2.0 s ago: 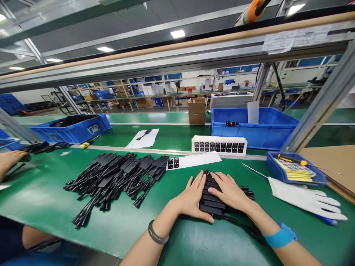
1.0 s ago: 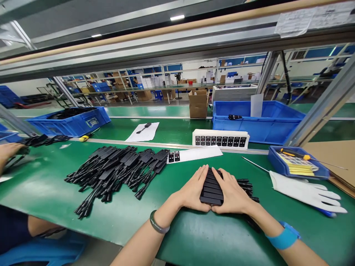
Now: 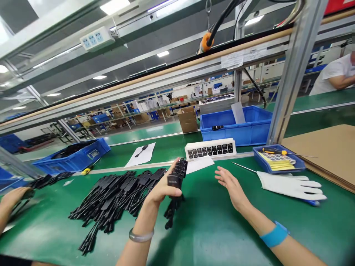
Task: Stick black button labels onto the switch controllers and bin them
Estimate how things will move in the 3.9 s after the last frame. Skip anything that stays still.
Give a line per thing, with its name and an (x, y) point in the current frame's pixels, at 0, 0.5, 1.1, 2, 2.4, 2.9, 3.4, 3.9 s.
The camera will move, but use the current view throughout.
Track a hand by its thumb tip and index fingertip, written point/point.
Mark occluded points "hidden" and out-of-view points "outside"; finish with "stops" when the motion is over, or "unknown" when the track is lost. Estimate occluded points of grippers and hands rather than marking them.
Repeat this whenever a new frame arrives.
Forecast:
stack of black switch controllers: (177, 177) (211, 197) (209, 199) (207, 197) (207, 198) (205, 201) (215, 214) (213, 216)
left hand: (183, 189)/(183, 159) (216, 196)/(209, 173) (188, 175)/(195, 167) (189, 175)/(195, 168) (193, 177)/(197, 169) (204, 178)/(209, 176) (204, 199)/(214, 177) (205, 202)/(209, 174)
right hand: (221, 170)/(217, 167) (227, 169)/(221, 166) (223, 171)/(220, 164) (216, 216)/(204, 180) (213, 215)/(204, 182) (211, 216)/(202, 183) (223, 237)/(210, 194) (223, 240)/(204, 189)

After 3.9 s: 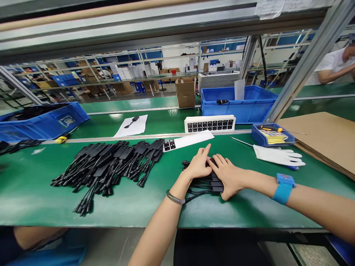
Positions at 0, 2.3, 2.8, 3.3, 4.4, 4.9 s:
white label backing sheet: (188, 140) hidden (191, 139) (209, 147) (214, 147) (214, 147)
black switch controller with cables: hidden hidden hidden hidden (179, 144) (215, 159)
black button label: (172, 144) (172, 144) (172, 144) (172, 144) (216, 154) (218, 159)

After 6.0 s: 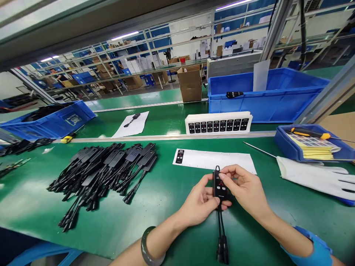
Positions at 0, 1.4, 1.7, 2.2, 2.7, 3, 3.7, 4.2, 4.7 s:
black switch controller with cables: (220, 185) (211, 180) (216, 170) (258, 154) stops
black switch controller with cables: hidden hidden hidden hidden hidden hidden (140, 155) (204, 174) (218, 185)
black button label: (221, 185) (211, 180) (216, 170) (258, 154) stops
black button label: (180, 156) (180, 156) (180, 156) (180, 156) (180, 156) (180, 156) (218, 167) (223, 175) (219, 186)
left hand: (227, 198)/(221, 179) (213, 177)/(211, 175) (209, 175)/(209, 161) (222, 197)/(217, 171) (221, 194)/(217, 169) (220, 194)/(213, 169) (143, 160)/(142, 154) (211, 181)/(209, 174) (223, 206)/(220, 180)
right hand: (221, 174)/(221, 174) (213, 179)/(207, 165) (218, 177)/(213, 159) (193, 158)/(191, 158) (184, 159)/(185, 162) (188, 156)/(186, 158) (228, 163)/(227, 163) (232, 167)/(231, 169) (221, 175)/(221, 175)

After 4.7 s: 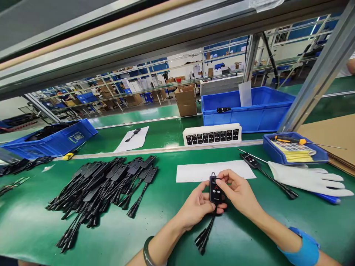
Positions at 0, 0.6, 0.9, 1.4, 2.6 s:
black switch controller with cables: (215, 190) (217, 191) (217, 191) (210, 188) (243, 161)
left hand: (221, 209)/(218, 186) (223, 203)/(219, 186) (224, 204)/(219, 188) (209, 184)/(213, 182) (213, 185)/(218, 188)
right hand: (217, 180)/(218, 181) (217, 180)/(218, 182) (217, 180)/(218, 177) (207, 201)/(205, 175) (231, 172)/(228, 163)

